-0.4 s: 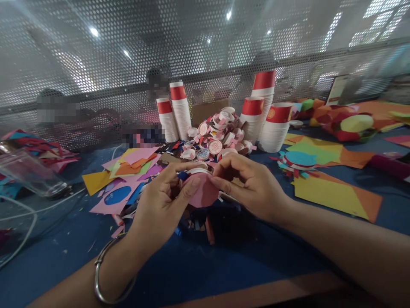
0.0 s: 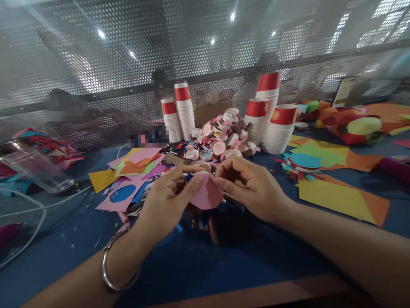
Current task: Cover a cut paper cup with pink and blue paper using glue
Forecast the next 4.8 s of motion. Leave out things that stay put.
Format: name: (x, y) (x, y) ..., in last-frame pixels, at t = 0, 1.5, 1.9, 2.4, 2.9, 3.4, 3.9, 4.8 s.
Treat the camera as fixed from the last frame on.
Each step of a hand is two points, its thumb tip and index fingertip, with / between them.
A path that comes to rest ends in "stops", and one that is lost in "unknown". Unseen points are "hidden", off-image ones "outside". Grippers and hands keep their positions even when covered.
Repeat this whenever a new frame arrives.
pink paper-covered cup disc with blue tabs: (205, 191) (171, 200) stops
turquoise paper-covered cup drum with handle: (306, 161) (301, 159) (243, 153) (179, 169) (172, 163) (172, 163) (178, 167) (182, 167)
left hand: (207, 177)/(207, 172) (181, 189)/(177, 189) (191, 165)/(183, 156) (186, 168)/(179, 168) (176, 156)/(169, 159) (175, 157)/(168, 160) (178, 159)/(170, 164) (167, 155)/(169, 159)
right hand: (213, 181)/(218, 182) (292, 164)/(292, 149) (231, 164)/(238, 137) (204, 166)/(209, 147) (205, 163)/(215, 173) (204, 167)/(215, 176) (204, 171)/(214, 178) (203, 174)/(213, 178)

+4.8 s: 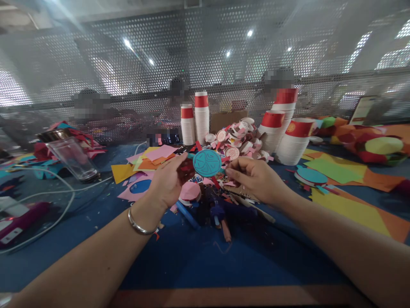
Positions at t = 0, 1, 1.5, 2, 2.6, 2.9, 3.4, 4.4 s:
pink paper-covered cup disc with blue tabs: (190, 192) (190, 192) (190, 192) (190, 192) (189, 192) (190, 174) (210, 175) (211, 177)
turquoise paper-covered cup drum with handle: (207, 163) (220, 158) (271, 148) (304, 170) stops
left hand: (189, 153)/(190, 156) (189, 183)/(189, 168) (178, 205)/(187, 176) (179, 210)/(189, 178) (191, 205)/(192, 186) (198, 189)/(192, 167) (211, 190)/(210, 162) (217, 171)/(210, 164)
right hand: (222, 172)/(230, 178) (232, 160)/(239, 168) (292, 147)/(296, 159) unknown

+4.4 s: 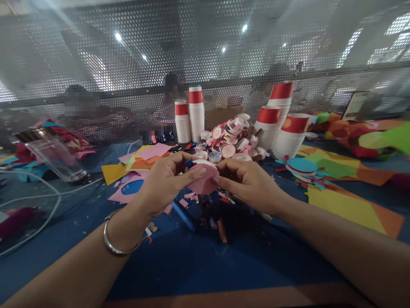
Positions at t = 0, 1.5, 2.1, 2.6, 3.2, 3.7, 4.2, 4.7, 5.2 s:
pink paper-covered cup disc with blue tabs: (203, 178) (202, 180) (200, 192) (204, 208) (204, 216) (204, 216) (196, 171) (194, 167) (196, 164)
left hand: (211, 170)/(204, 163) (213, 171)/(209, 167) (212, 178)/(212, 175) (220, 193)/(223, 195) (227, 197)/(223, 205) (227, 201)/(223, 209) (201, 153)/(196, 168) (195, 151)/(195, 159) (204, 158)/(201, 162)
right hand: (210, 182)/(211, 181) (217, 179)/(211, 167) (213, 176)/(212, 173) (212, 180)/(216, 187) (210, 182)/(216, 191) (210, 184)/(218, 191) (217, 171)/(217, 182) (210, 185)/(220, 200) (211, 184)/(216, 194)

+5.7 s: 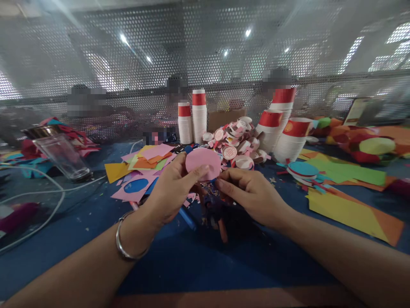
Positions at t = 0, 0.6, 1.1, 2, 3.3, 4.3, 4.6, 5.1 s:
pink paper-covered cup disc with blue tabs: (203, 164) (215, 196) (219, 204) (204, 171) (206, 166) (202, 168) (202, 167) (210, 172)
left hand: (213, 164)/(205, 161) (224, 190)/(223, 192) (229, 192)/(222, 201) (203, 157)/(201, 168) (145, 139)/(141, 133) (212, 173)/(195, 150) (213, 175)/(186, 148) (216, 181)/(194, 145)
right hand: (215, 181)/(223, 195) (220, 174)/(221, 175) (219, 175)/(224, 184) (224, 166)/(226, 176) (218, 176)/(225, 188) (218, 177)/(224, 188) (219, 175)/(224, 186) (222, 173)/(222, 172)

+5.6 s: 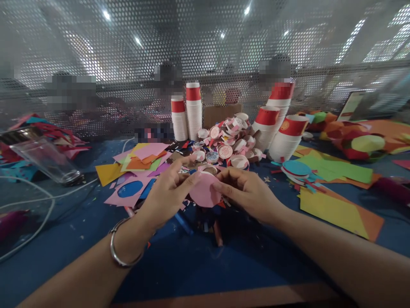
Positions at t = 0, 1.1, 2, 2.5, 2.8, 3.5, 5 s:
pink paper-covered cup disc with blue tabs: (205, 188) (183, 171) (192, 179) (178, 170) (179, 174) (176, 173) (184, 183)
blue hot glue gun: (222, 215) (222, 215) (222, 215) (220, 213) (223, 212) (238, 173) (238, 179)
left hand: (203, 172)/(200, 159) (187, 168)/(175, 152) (203, 179)/(196, 164) (182, 166)/(180, 160) (186, 160)/(182, 163) (183, 158)/(181, 163) (192, 168)/(194, 170)
right hand: (213, 184)/(216, 188) (221, 185)/(223, 189) (222, 185)/(211, 180) (221, 220)/(219, 207) (228, 219)/(223, 211) (229, 184)/(222, 185) (229, 190)/(219, 191)

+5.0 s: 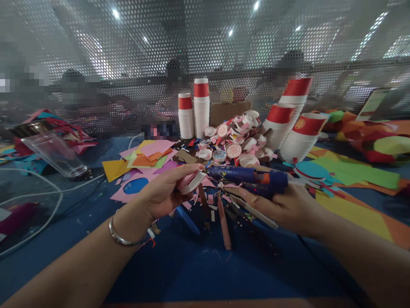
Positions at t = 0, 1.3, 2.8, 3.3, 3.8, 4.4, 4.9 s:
pink paper-covered cup disc with blue tabs: (191, 181) (190, 181) (186, 172) (180, 165) (182, 170) (185, 179) (186, 181)
blue hot glue gun: (251, 179) (249, 181) (245, 189) (253, 177) (223, 203) (218, 212) (221, 219)
left hand: (200, 166)/(202, 168) (199, 165)/(200, 166) (197, 161)/(194, 160) (183, 159)/(182, 159) (188, 159)/(185, 162) (196, 158)/(190, 165) (200, 165)/(191, 160)
right hand: (240, 190)/(229, 191) (240, 192)/(228, 176) (240, 198)/(242, 199) (240, 185)/(240, 183) (229, 208)/(223, 199) (229, 218)/(219, 206) (234, 222)/(224, 208)

